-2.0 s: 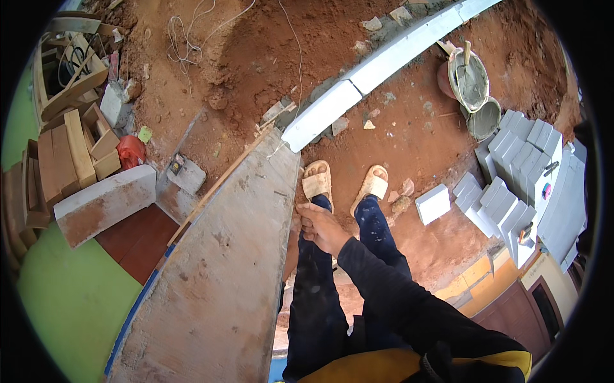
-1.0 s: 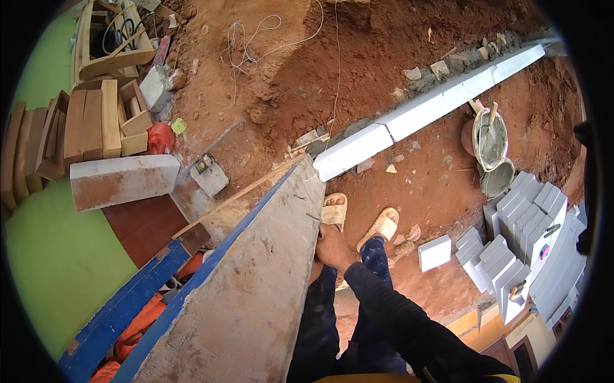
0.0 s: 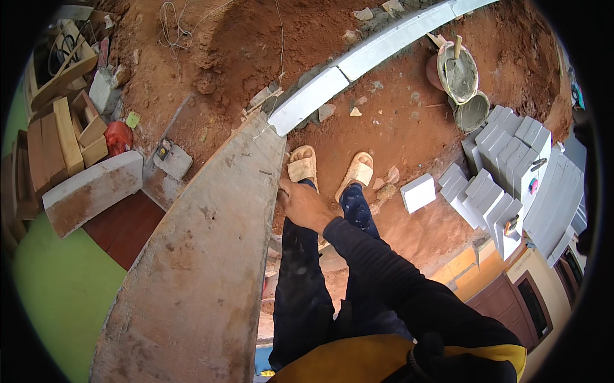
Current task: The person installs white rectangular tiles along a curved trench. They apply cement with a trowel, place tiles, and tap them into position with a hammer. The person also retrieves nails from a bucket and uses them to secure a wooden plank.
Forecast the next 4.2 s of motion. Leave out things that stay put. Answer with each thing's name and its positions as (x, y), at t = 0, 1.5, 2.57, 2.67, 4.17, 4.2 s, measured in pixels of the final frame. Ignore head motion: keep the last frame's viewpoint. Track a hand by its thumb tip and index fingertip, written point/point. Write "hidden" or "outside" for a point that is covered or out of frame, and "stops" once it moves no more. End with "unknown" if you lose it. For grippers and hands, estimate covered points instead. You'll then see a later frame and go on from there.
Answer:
small white cut block: (418, 192) (418, 192) (418, 192) (418, 192) (471, 96) (474, 86)
left hand: (280, 210)/(272, 205) (366, 139)/(357, 140) (470, 133)/(465, 115) (465, 135)/(463, 121) (585, 155)/(576, 113) unknown
right hand: (282, 197)/(281, 190) (454, 244)/(449, 241) (408, 209)/(405, 215) (409, 201)/(409, 209) unknown

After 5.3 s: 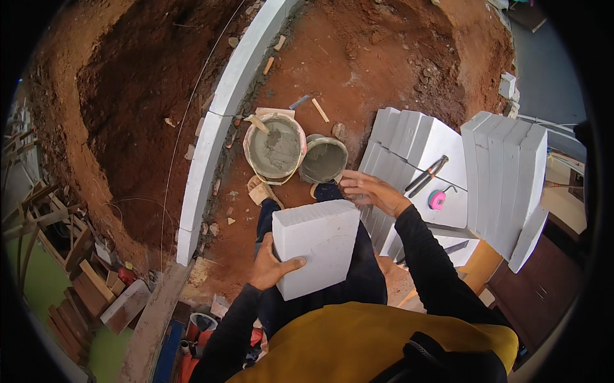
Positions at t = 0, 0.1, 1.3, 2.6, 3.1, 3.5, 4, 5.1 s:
small white cut block: (315, 247) (296, 248) (248, 231) (258, 186) (257, 190) (251, 194) stops
wooden-handled trowel: (263, 128) (263, 128) (283, 143) (299, 168) (296, 162) (292, 163) (285, 172) (288, 157)
left hand: (303, 261)/(283, 236) (286, 260)/(265, 241) (233, 234)/(213, 228) (262, 197)/(240, 182) (262, 198)/(239, 184) (259, 202)/(235, 187) (260, 201)/(237, 186) (253, 205)/(234, 184)
right hand: (356, 181)/(345, 173) (340, 157)/(337, 153) (288, 153)/(298, 149) (317, 192)/(329, 187) (317, 189)/(327, 186) (316, 181)/(328, 178) (309, 195)/(320, 188) (309, 178)/(322, 176)

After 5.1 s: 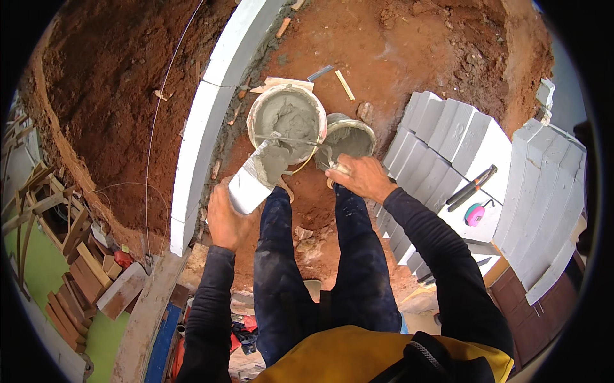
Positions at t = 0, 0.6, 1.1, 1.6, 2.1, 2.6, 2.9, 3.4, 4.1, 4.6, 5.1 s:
small white cut block: (256, 179) (235, 195) (225, 186) (207, 196) (215, 206) (234, 196) (237, 177) (231, 171) (233, 183) (240, 192) (221, 207)
wooden-handled trowel: (302, 144) (314, 161) (302, 204) (297, 131) (287, 145) (298, 159) (304, 177) (328, 188) (303, 133) (298, 182) (289, 146)
left hand: (254, 206)/(228, 178) (210, 222)/(198, 197) (193, 210)/(189, 188) (173, 220)/(177, 201) (185, 223)/(191, 209) (197, 205)/(204, 187) (200, 187)/(204, 173) (197, 179)/(200, 169) (196, 188)/(209, 172) (200, 198)/(215, 186) (187, 222)/(196, 207)
right hand: (329, 174)/(345, 171) (320, 207)/(323, 219) (292, 260)/(306, 254) (298, 145)/(308, 142) (296, 163)/(304, 174) (311, 204)/(324, 201) (315, 223)/(325, 216) (329, 232)/(337, 225) (311, 192)/(317, 184) (307, 217)/(315, 211) (284, 155)/(295, 159)

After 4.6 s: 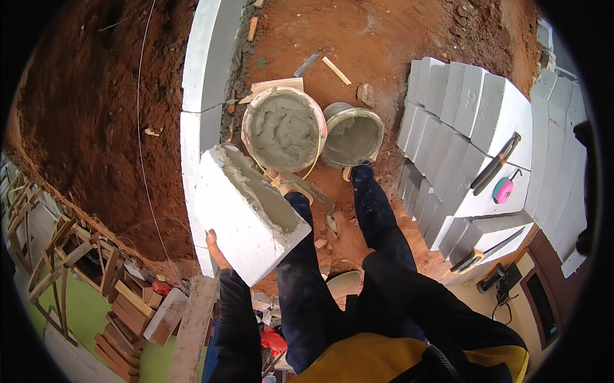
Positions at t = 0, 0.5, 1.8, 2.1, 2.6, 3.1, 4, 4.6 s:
small white cut block: (249, 214) (235, 232) (167, 217) (115, 25) hidden hidden hidden hidden
wooden-handled trowel: (307, 191) (293, 151) (310, 152) stops
left hand: (209, 232)/(224, 213) (204, 255)/(212, 235) (147, 254)/(121, 216) (90, 89)/(38, 78) unknown
right hand: (324, 225)/(331, 217) (289, 162)/(302, 162) (402, 168)/(396, 165) (496, 122)/(483, 105) unknown

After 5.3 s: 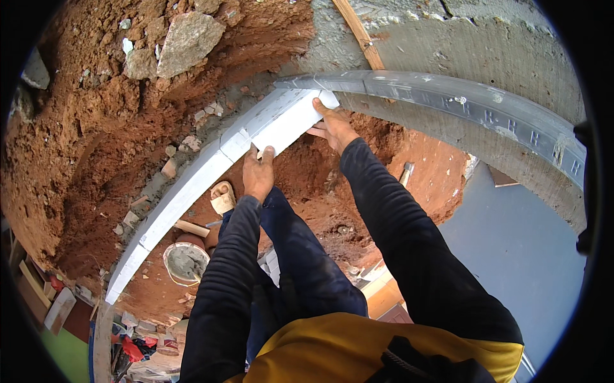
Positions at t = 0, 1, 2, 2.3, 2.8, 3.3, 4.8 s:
small white cut block: (287, 121) (285, 115) (270, 113) (273, 117) (283, 113) (283, 113) (296, 115)
wooden-handled hatchet hammer: (406, 174) (399, 183) (341, 152) (326, 128) (327, 125) (330, 125) (258, 165)
left hand: (270, 147)/(250, 146) (275, 156)/(235, 133) (266, 141)/(233, 124) (271, 144)/(243, 129) (273, 145)/(242, 128) (274, 145)/(243, 126) (275, 135)/(262, 112)
right hand: (313, 98)/(318, 106) (384, 186)/(402, 186) (338, 178)/(349, 167) (327, 157)/(340, 153) (328, 151)/(341, 150) (331, 153)/(343, 153) (267, 194)/(276, 178)

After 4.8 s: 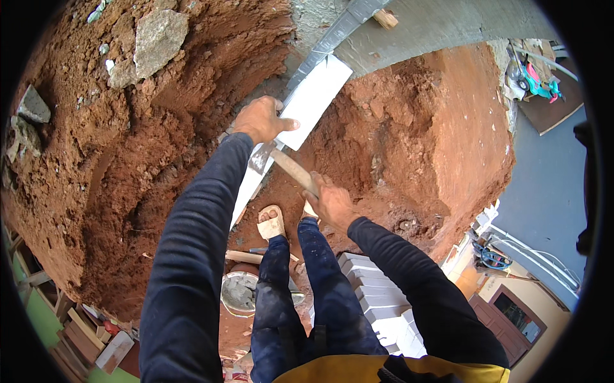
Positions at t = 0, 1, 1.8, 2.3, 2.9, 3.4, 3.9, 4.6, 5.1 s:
wooden-handled hatchet hammer: (291, 169) (317, 138) (347, 119) (352, 117) (377, 116) (355, 111) (360, 112) (290, 185) (357, 157)
right hand: (307, 197)/(314, 177) (331, 122)/(305, 130) (348, 134)/(356, 138) (350, 130)/(358, 138) (372, 136)/(372, 143) (353, 128)/(360, 138) (359, 140)/(370, 146) (301, 193)/(309, 179) (358, 177)/(355, 178)

